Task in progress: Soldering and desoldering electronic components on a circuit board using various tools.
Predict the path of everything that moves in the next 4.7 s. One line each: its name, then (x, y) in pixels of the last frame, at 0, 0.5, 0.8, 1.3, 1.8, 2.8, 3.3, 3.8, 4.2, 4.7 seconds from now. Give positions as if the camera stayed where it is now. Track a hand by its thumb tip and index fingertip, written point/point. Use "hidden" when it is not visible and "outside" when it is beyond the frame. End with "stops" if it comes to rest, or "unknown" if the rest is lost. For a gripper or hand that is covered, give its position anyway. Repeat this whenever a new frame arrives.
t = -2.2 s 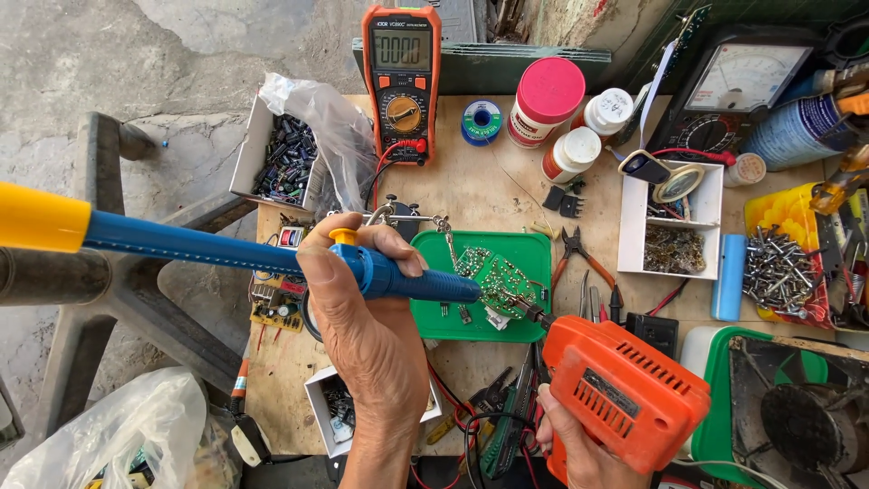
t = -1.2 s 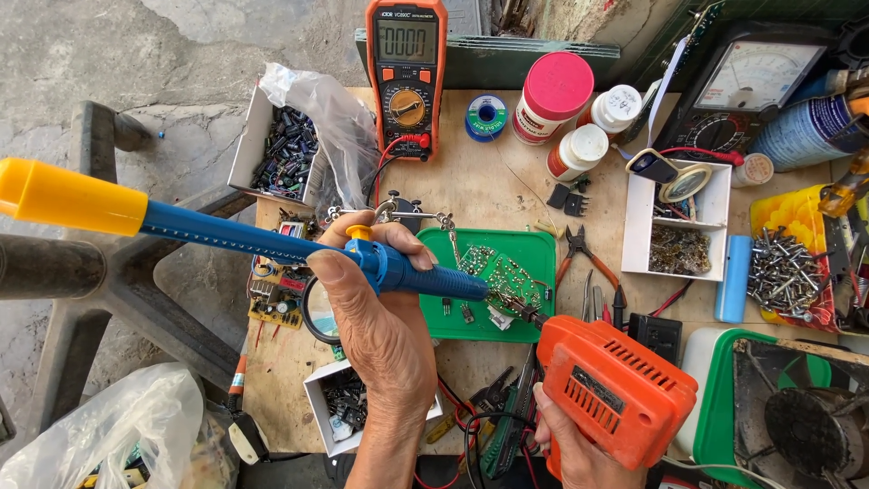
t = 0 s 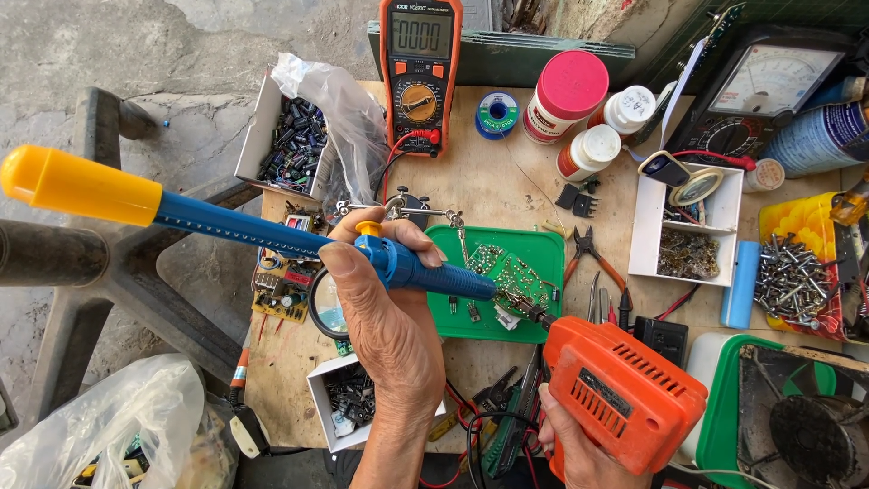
blue and yellow desoldering pump: (259, 232) (258, 232) (257, 232) (257, 230) (257, 230) (256, 230) (255, 230) (261, 226) (246, 237) (420, 293)
orange soldering gun: (618, 391) (621, 392) (621, 391) (621, 390) (620, 390) (621, 389) (622, 387) (623, 390) (619, 386) (740, 433)
left hand: (328, 259)/(381, 211) (330, 256)/(381, 211) (331, 257)/(382, 212) (330, 256)/(381, 211) (331, 254)/(381, 210) (330, 256)/(381, 211) (325, 255)/(378, 209) (326, 251)/(378, 209) (327, 243)/(378, 225) (467, 374)/(442, 310)
right hand: (552, 399)/(563, 381) (554, 399)/(559, 388) (554, 398)/(568, 377) (554, 397)/(568, 375) (554, 396)/(566, 381) (556, 397)/(568, 375) (555, 396)/(574, 369) (556, 399)/(576, 369) (552, 395)/(575, 373) (653, 415)/(671, 378)

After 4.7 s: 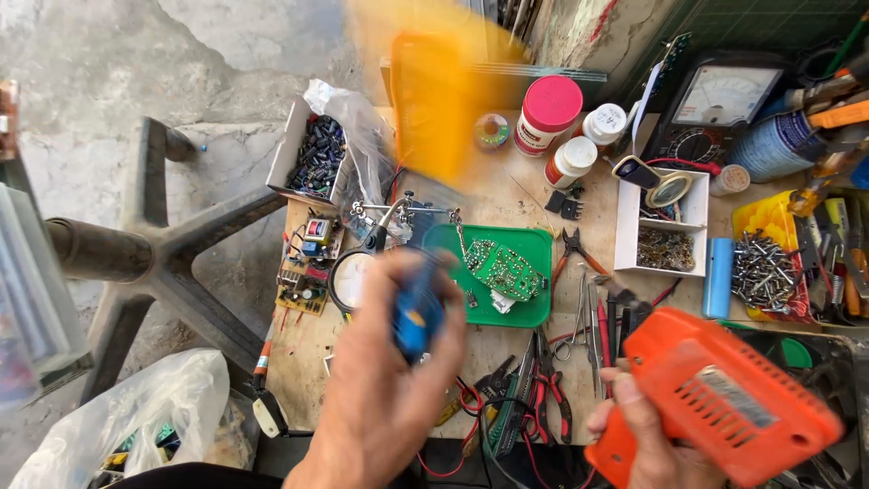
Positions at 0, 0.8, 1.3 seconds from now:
blue and yellow desoldering pump: (424, 258) outside outside
orange soldering gun: (706, 401) (761, 426) (725, 411)
left hand: (461, 323)/(440, 270) outside/(458, 478) (500, 475)/(503, 455)
right hand: (630, 389)/(646, 358) (667, 433)/(678, 384) (641, 401)/(652, 377)

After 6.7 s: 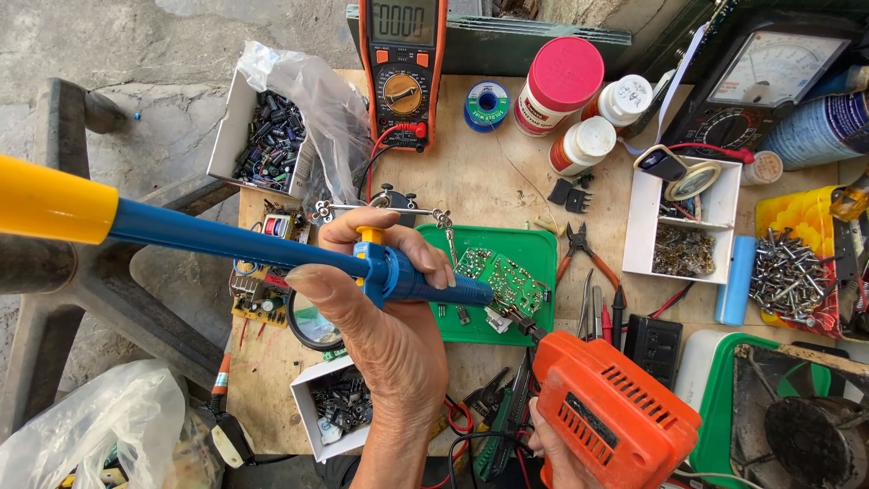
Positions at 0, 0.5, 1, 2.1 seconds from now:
blue and yellow desoldering pump: (258, 249) (238, 257) (473, 415) outside
left hand: (298, 284)/(389, 221) (272, 295)/(357, 224) outside/(441, 414) outside

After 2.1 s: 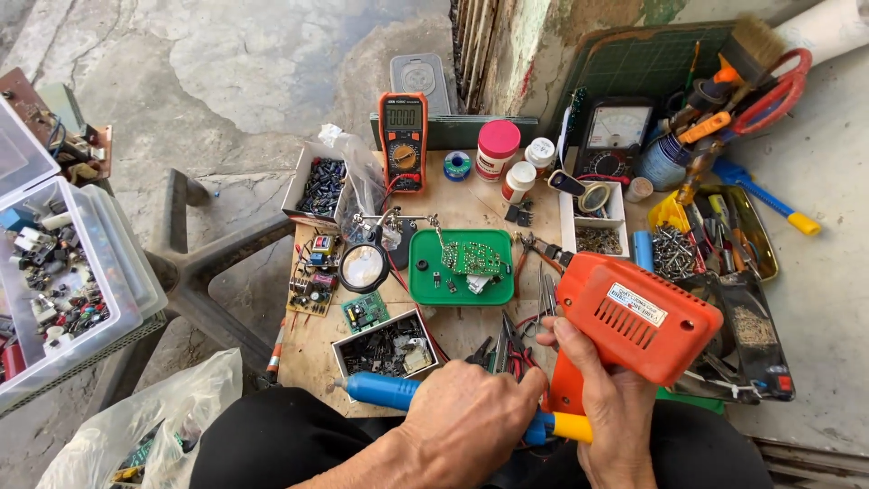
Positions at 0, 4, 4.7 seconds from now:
blue and yellow desoldering pump: (468, 410) (361, 203) (369, 204)
orange soldering gun: (622, 323) hidden (591, 328)
left hand: (520, 408)/(512, 397) (364, 205)/(397, 193) (351, 204)/(385, 184)

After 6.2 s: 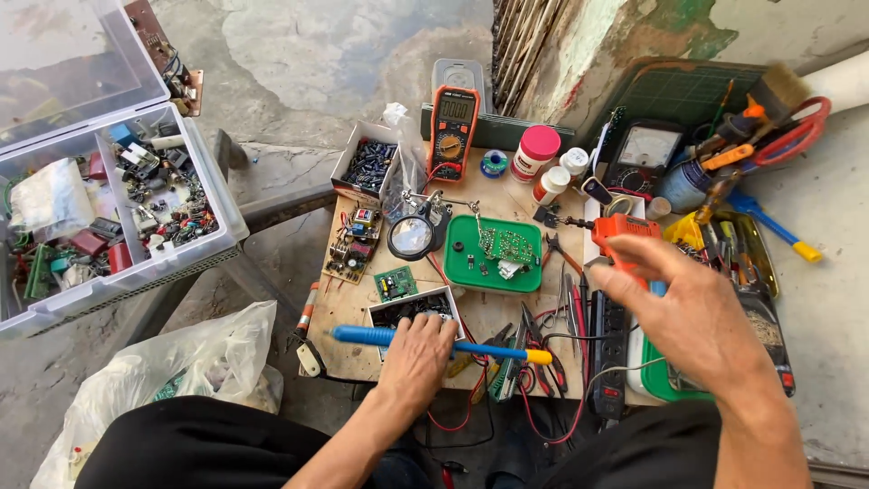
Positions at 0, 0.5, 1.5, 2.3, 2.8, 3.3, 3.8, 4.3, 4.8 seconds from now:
blue and yellow desoldering pump: (441, 345) (441, 320) (434, 319) stops
left hand: (444, 349)/(451, 325) (445, 337)/(461, 291) (422, 232)/(420, 229) (522, 290)/(523, 281) (521, 289)/(524, 274) (522, 287)/(522, 275) (518, 291)/(520, 290) (536, 314)/(533, 310) (435, 316)/(440, 306)
right hand: (605, 277)/(613, 249) (576, 236)/(572, 228) (552, 216)/(547, 223) (551, 235)/(546, 225) (539, 226)/(537, 220) (546, 222)/(540, 219) (539, 229)/(535, 226) (536, 229)/(533, 223) (492, 254)/(492, 255)

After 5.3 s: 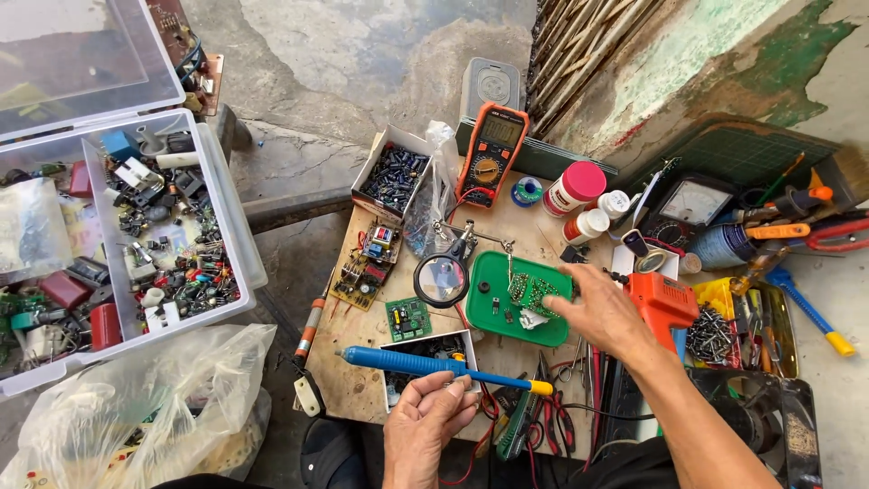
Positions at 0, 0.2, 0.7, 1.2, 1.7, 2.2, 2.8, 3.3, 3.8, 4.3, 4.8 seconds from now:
green and tan circuit board: (534, 293) (536, 291) (533, 292) (507, 367) (490, 395) (484, 391) (499, 369) (510, 371) (492, 371) (489, 367) (460, 381)
small metal component: (466, 384) (467, 384) (468, 382) hidden hidden hidden hidden (460, 393) (451, 401) hidden hidden
left hand: (453, 388)/(450, 378) (450, 386)/(453, 377) (454, 382)/(459, 368) (465, 393)/(488, 392) (455, 402)/(476, 398) (450, 400)/(473, 395) (452, 404)/(464, 380) (451, 405)/(454, 374) (438, 414)/(440, 386) (432, 425)/(440, 401) (464, 413)/(471, 395)
right hand: (548, 301)/(560, 272) (534, 323)/(547, 269) (540, 321)/(550, 282) (511, 412)/(523, 345) (490, 440)/(507, 387) (478, 439)/(499, 385) (532, 400)/(518, 375) (546, 384)/(518, 372) (535, 384)/(506, 373) (532, 390)/(501, 371) (494, 408)/(471, 399)

